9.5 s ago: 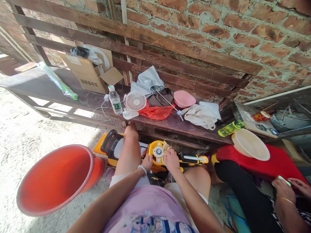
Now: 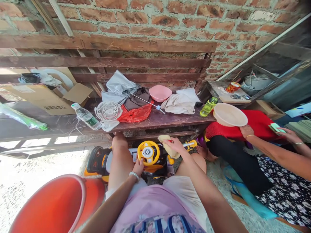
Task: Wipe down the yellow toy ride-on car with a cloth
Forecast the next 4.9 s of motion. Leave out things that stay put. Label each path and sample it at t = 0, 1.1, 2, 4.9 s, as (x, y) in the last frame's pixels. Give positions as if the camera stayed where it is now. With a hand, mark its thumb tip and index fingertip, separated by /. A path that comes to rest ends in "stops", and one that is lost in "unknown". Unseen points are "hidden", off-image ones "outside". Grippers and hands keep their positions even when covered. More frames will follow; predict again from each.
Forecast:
pale yellow cloth: hidden (174, 144) (179, 149) (188, 142)

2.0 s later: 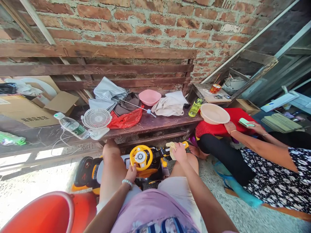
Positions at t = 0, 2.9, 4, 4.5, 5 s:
pale yellow cloth: (172, 150) (180, 142) (186, 150) (176, 155) hidden
right hand: (174, 148)/(175, 143) (179, 144)/(178, 138) (184, 152)/(180, 149) (170, 155)/(167, 152) unknown

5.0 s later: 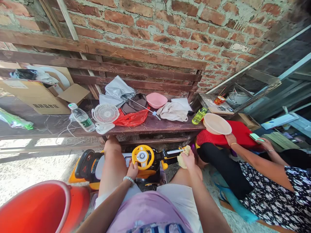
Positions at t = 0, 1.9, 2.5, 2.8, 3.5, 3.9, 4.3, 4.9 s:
pale yellow cloth: hidden (170, 168) (154, 167) hidden hidden hidden hidden (163, 162)

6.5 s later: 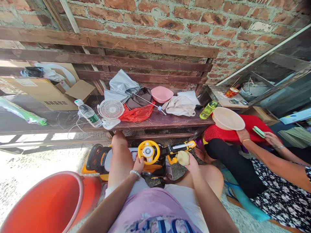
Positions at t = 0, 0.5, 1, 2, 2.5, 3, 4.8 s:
pale yellow cloth: (183, 158) (178, 154) hidden hidden (160, 148) (159, 137) hidden

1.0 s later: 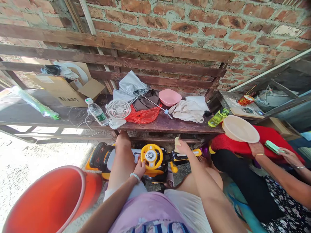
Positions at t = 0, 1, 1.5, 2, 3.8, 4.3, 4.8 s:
pale yellow cloth: hidden hidden (164, 152) (163, 141) hidden (158, 175) hidden

